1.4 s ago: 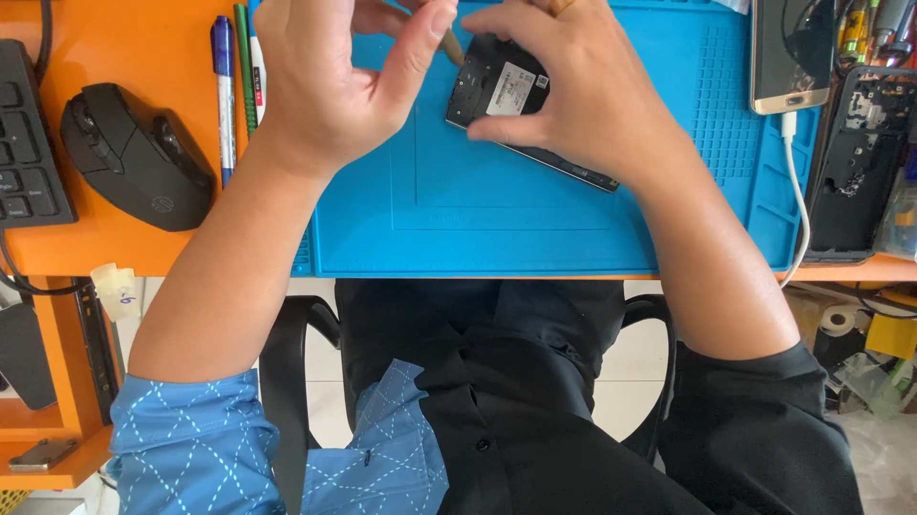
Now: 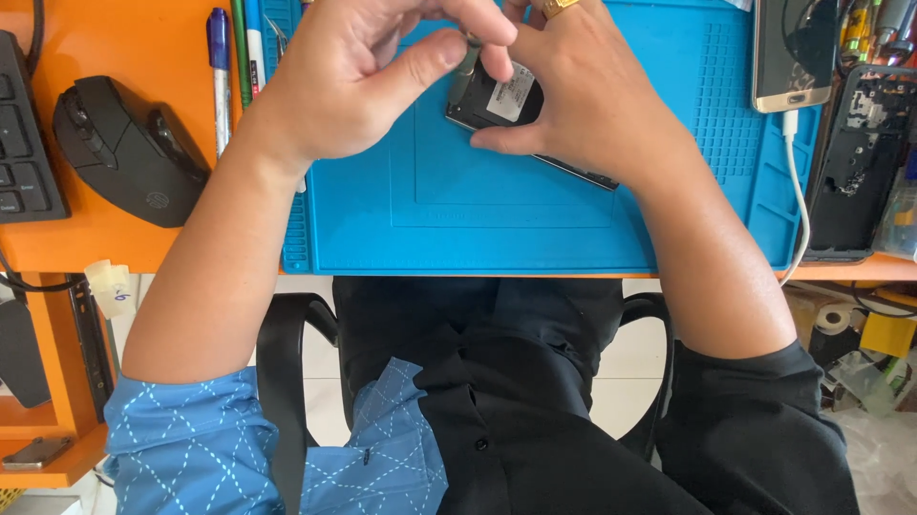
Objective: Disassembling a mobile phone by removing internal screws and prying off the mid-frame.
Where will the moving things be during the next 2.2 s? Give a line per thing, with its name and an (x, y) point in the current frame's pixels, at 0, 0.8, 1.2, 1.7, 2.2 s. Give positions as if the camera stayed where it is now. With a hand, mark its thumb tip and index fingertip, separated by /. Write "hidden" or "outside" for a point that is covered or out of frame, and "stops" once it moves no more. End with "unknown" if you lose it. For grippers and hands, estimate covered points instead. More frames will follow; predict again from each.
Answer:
black smartphone with white label: (533, 114) (533, 115) (537, 109) (542, 112) (561, 80)
small precision screwdriver: (470, 46) (460, 40) (439, 2) outside hidden
left hand: (477, 49)/(496, 45) (477, 53)/(497, 52) (461, 9)/outside outside outside
right hand: (473, 140)/(481, 41) (472, 139)/(478, 37) (477, 145)/(494, 19) (481, 145)/(500, 8) outside

